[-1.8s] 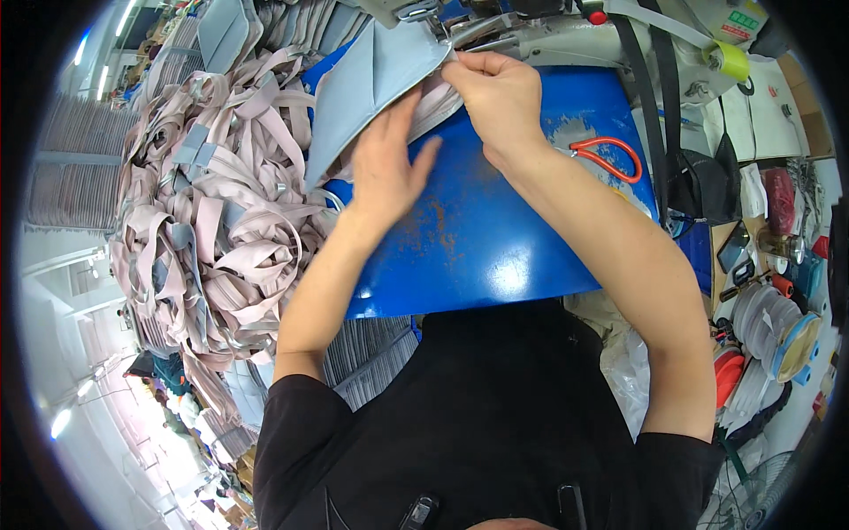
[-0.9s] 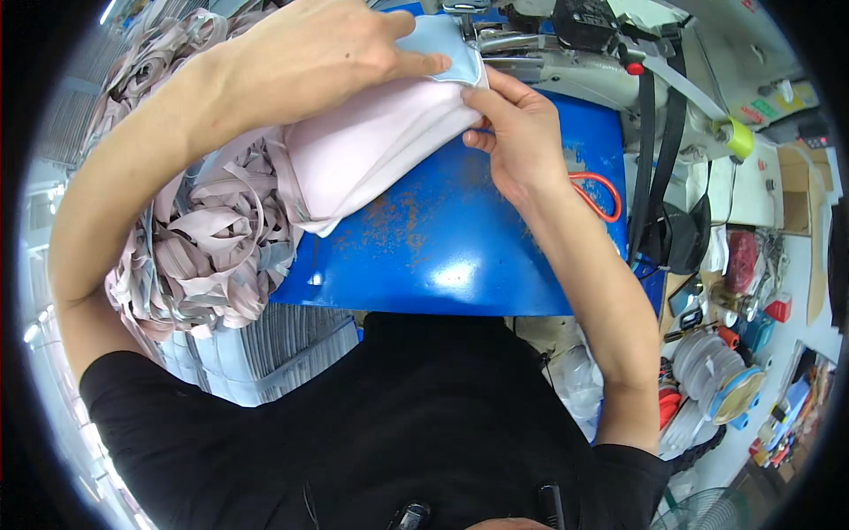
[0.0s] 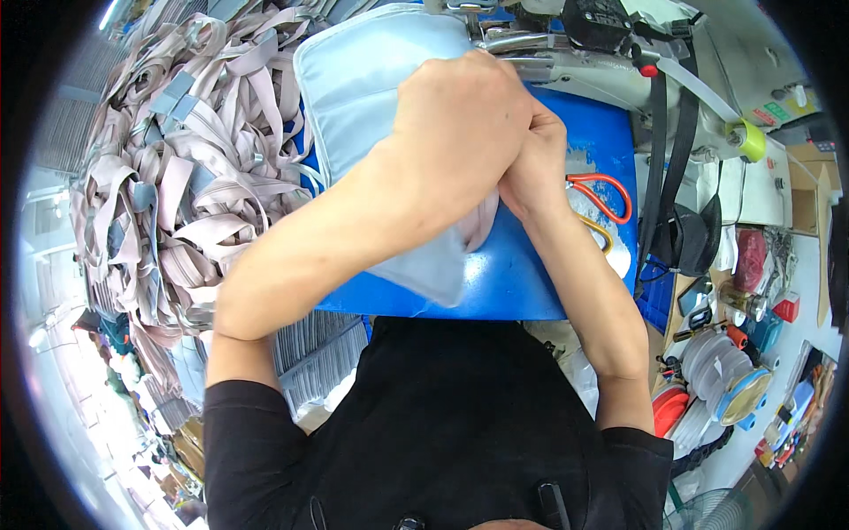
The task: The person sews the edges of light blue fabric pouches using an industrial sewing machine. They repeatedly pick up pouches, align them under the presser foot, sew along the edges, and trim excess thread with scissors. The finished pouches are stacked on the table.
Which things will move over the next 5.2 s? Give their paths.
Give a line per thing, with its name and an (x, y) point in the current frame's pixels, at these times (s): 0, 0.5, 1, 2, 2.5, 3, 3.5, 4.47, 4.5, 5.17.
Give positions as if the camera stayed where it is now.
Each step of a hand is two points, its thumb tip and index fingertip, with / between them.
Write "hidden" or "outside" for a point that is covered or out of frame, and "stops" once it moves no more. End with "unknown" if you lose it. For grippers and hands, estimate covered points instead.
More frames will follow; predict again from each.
light blue fabric pouch: (378, 132) (431, 165) (401, 113) (397, 60) (395, 79) (332, 97) (371, 120) (391, 151) (391, 147) (396, 183)
left hand: (479, 112)/(483, 68) (477, 265)/(508, 237) (467, 190)/(501, 171) (347, 84)/(439, 72) (388, 75)/(400, 51) (447, 116)/(461, 80) (476, 118)/(485, 75) (462, 39)/(437, 7) (465, 33)/(441, 2) (476, 84)/(461, 78)
right hand: (482, 102)/(477, 83) (505, 236)/(496, 205) (496, 164)/(484, 146) (467, 89)/(475, 71) (476, 75)/(473, 67) (479, 75)/(474, 65) (490, 132)/(489, 112) unknown

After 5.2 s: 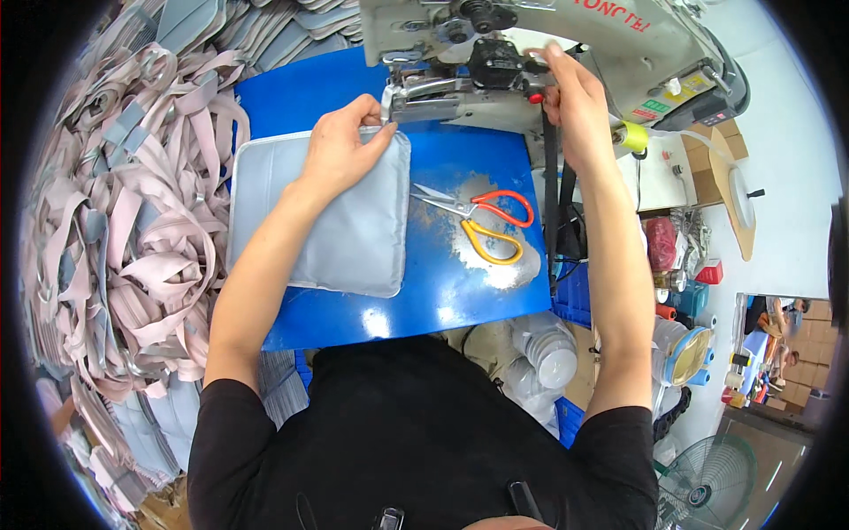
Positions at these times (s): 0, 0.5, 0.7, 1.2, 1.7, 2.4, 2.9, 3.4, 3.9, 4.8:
empty metal bobbin: hidden (421, 88) (421, 88) (420, 87) (436, 93) (752, 17) hidden hidden hidden hidden
bobbin wound with grey thread: hidden hidden hidden hidden hidden hidden (551, 148) (546, 250) (517, 303) (481, 361)
metal binding tape guide: (431, 87) (482, 97) stops
left hand: (390, 126)/(378, 122) (403, 129)/(396, 129) (391, 118)/(379, 100) (416, 99)/(397, 80) (435, 95)/(404, 66) (496, 209)/(513, 145) (569, 164)/(563, 142) (533, 234)/(578, 224) (448, 254)/(467, 204) (482, 375)/(498, 361)
right hand: (544, 61)/(530, 56) (565, 47)/(562, 45) (510, 90)/(505, 64) (449, 69)/(435, 59) (432, 89)/(426, 82) unknown

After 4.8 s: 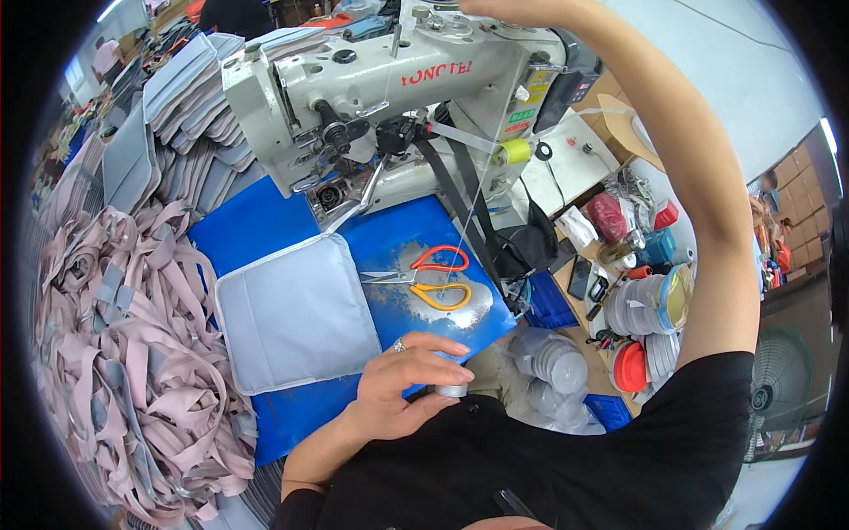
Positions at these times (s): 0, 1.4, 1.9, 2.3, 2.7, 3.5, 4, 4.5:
red and yellow handled scissors: (418, 278) (418, 278) (418, 278) (418, 278) (418, 278) (414, 282) (497, 229) (448, 227)
bobbin wound with grey thread: (451, 386) (442, 334) (451, 344) (448, 348) (423, 354) hidden hidden hidden
left hand: (459, 397)/(461, 379) (445, 347)/(445, 334) (452, 357)/(453, 342) (453, 360)/(454, 341) (427, 365)/(423, 349) unknown
right hand: (469, 7)/(476, 12) (465, 11)/(471, 12) (472, 10)/(479, 9) (454, 11)/(460, 13) (462, 14)/(448, 11) (443, 294)/(429, 260) (522, 237)/(460, 211) (428, 243)/(446, 212)

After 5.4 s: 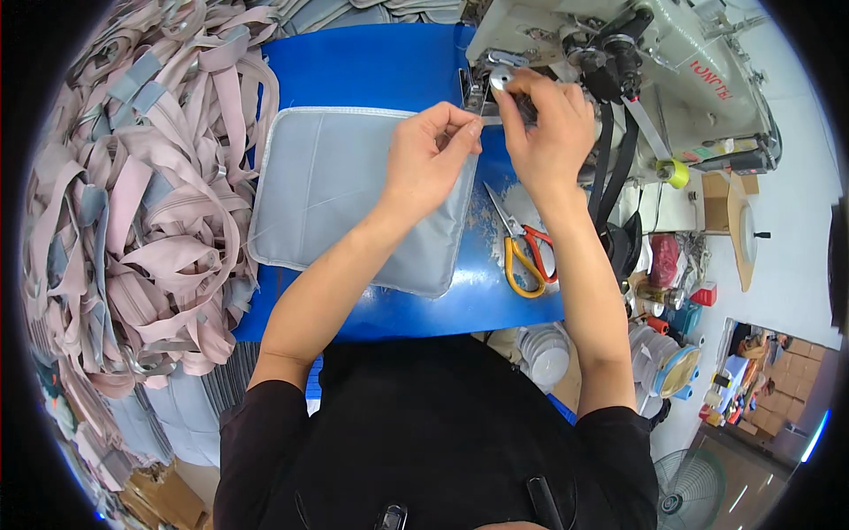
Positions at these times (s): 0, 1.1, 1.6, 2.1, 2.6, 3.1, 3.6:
left hand: (479, 125)/(480, 130) (482, 131)/(481, 132) (489, 145)/(489, 144) (466, 82)/(482, 71) (492, 107)/(506, 100) (482, 255)/(491, 247) (428, 199)/(425, 206)
right hand: (505, 96)/(514, 91) (502, 78)/(513, 72) (512, 117)/(526, 69) (500, 123)/(525, 65) (482, 103)/(494, 79) (524, 95)/(531, 94) (503, 177)/(511, 182)

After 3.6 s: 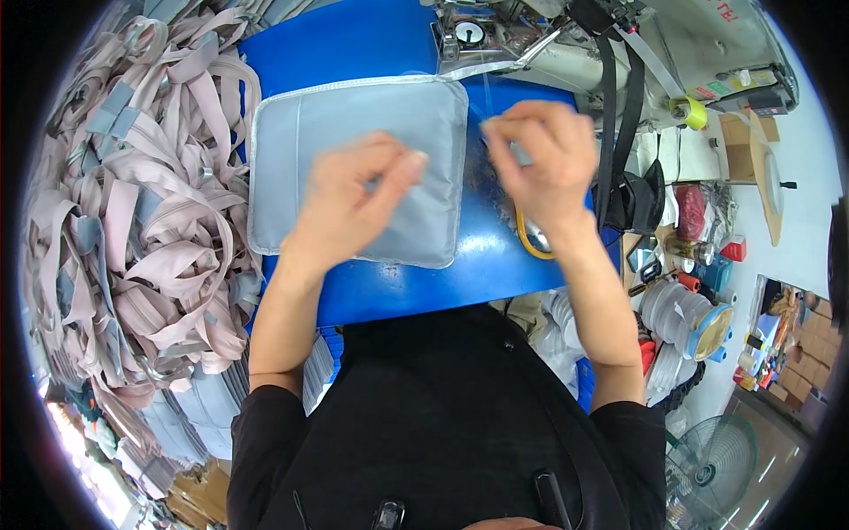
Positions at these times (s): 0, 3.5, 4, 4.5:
red and yellow handled scissors: (533, 232) (533, 232) (538, 206) (553, 218)
left hand: (412, 163)/(411, 171) (415, 34)/(410, 25) (441, 116)/(441, 111) (442, 138)/(448, 129)

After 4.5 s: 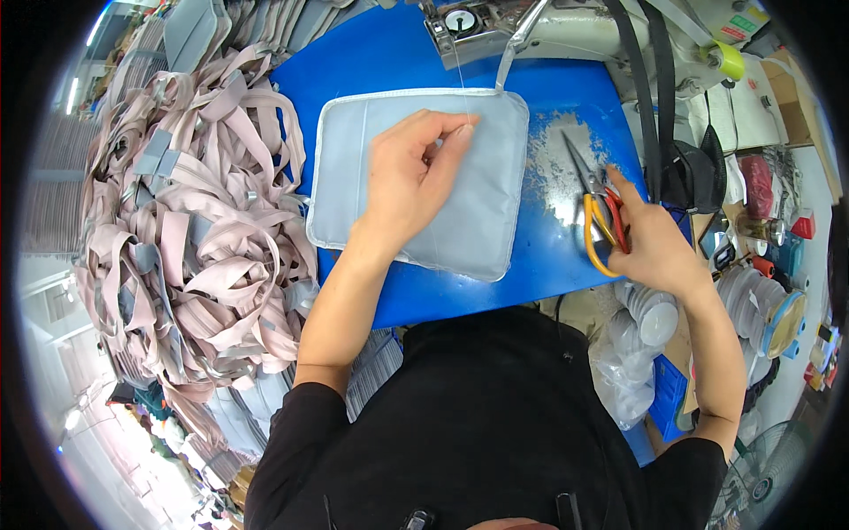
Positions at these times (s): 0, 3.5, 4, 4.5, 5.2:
left hand: (463, 134)/(469, 124) (300, 87)/(310, 85) (438, 41)/(413, 24) (437, 46)/(425, 46) (398, 87)/(387, 90)

